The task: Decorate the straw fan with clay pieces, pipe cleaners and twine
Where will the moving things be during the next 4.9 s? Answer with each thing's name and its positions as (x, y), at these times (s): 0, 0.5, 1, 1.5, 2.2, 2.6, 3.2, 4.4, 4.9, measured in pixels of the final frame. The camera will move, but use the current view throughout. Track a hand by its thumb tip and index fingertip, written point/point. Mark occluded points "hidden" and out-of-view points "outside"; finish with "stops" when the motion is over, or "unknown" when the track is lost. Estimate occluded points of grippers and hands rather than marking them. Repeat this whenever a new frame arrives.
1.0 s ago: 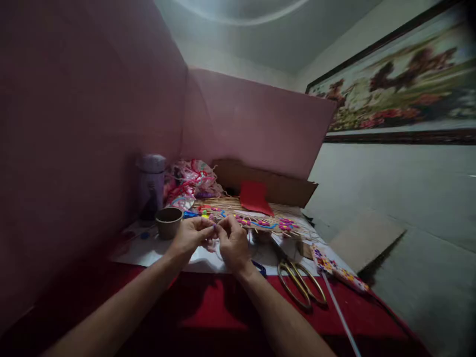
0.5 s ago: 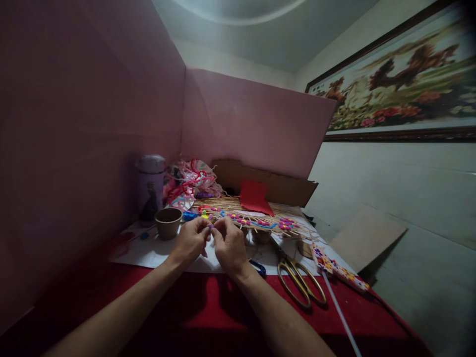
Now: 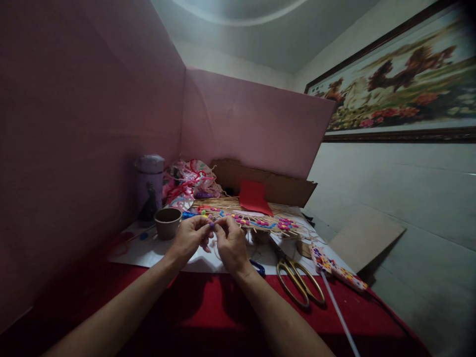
left hand: (217, 223)/(213, 226) (220, 225)/(215, 227) (210, 232)/(213, 234) (219, 226)/(217, 226) (221, 226)/(220, 226) (220, 224)/(218, 224) (217, 226)/(216, 225) (216, 224)/(214, 223) (213, 228)/(208, 232)
right hand: (217, 225)/(215, 228) (218, 228)/(216, 227) (216, 236)/(211, 236) (220, 228)/(216, 228) (220, 227)/(218, 226) (218, 226)/(217, 225) (216, 227)/(214, 227) (215, 223)/(213, 223) (211, 231)/(209, 235)

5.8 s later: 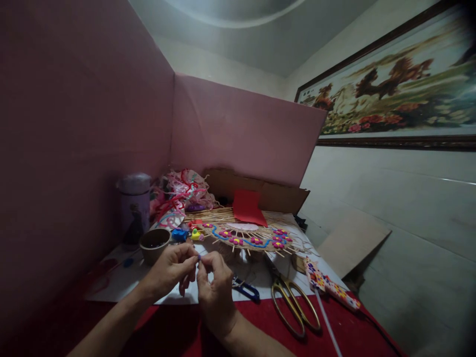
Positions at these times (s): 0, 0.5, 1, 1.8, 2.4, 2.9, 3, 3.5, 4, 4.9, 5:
small purple clay piece: (199, 258) (200, 250) (199, 251) (194, 246) (200, 250) (217, 273) hidden hidden hidden (243, 265) (241, 264)
floral hot glue gun: (324, 284) (324, 284) (324, 284) (324, 284) (324, 284) (321, 278) (322, 279) (322, 276) (371, 253) (294, 292) (290, 291)
left hand: (205, 257)/(197, 266) (201, 249)/(203, 248) (200, 250)/(202, 250) (197, 247)/(198, 247) (202, 256)/(202, 244) (219, 273)/(218, 271) (241, 297)/(241, 297) (304, 286)/(313, 283) (300, 283)/(309, 282) (247, 266)/(243, 264) (246, 265)/(242, 263)
right hand: (204, 265)/(199, 269) (202, 250)/(203, 256) (200, 251)/(203, 258) (202, 244)/(203, 251) (338, 266)/(328, 260) (333, 289)/(320, 273) (335, 292)/(320, 274) (336, 293)/(322, 275) (357, 261)/(351, 258) (281, 308)/(278, 313) (276, 308)/(273, 308)

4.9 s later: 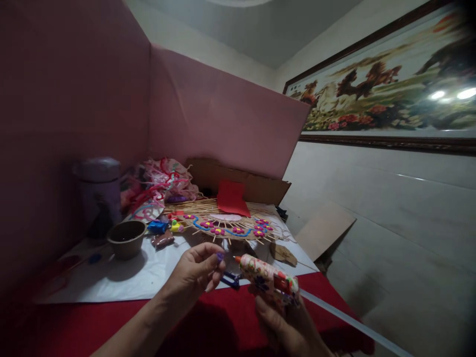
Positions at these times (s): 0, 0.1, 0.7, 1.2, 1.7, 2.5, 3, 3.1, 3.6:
floral hot glue gun: (269, 279) (266, 277) (255, 276) (256, 275) (257, 277) stops
left hand: (224, 256)/(221, 254) (223, 255)/(220, 254) (223, 255)/(221, 256) (223, 257)/(220, 257) (224, 259)/(221, 259) (224, 259)/(223, 261) stops
right hand: (256, 295)/(254, 299) (251, 295)/(248, 295) (246, 295)/(244, 275) (247, 296)/(241, 276) (248, 297)/(246, 279) (250, 297)/(246, 284) (249, 296)/(246, 284) (249, 294)/(247, 282) (245, 291)/(244, 289)

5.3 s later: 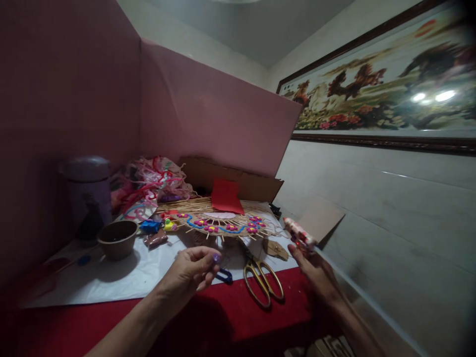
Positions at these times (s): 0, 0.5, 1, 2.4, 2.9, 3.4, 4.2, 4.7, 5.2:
small purple clay piece: (216, 259) (216, 257) (195, 239) (173, 235) (174, 233) stops
left hand: (219, 254)/(219, 257) (218, 255)/(218, 258) (199, 241)/(197, 238) (181, 236)/(173, 234) (180, 234)/(174, 231) stops

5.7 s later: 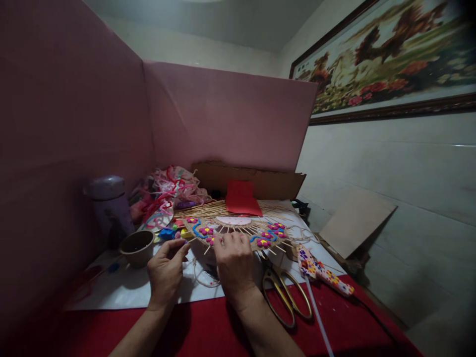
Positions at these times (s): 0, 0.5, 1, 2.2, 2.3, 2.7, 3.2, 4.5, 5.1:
left hand: (192, 242)/(186, 240) (192, 242)/(186, 241) (191, 242)/(186, 241) (190, 242)/(186, 241) (190, 242)/(185, 240) (188, 243)/(184, 241) (176, 241)/(174, 244) (186, 244)/(183, 244) (186, 243)/(183, 245)

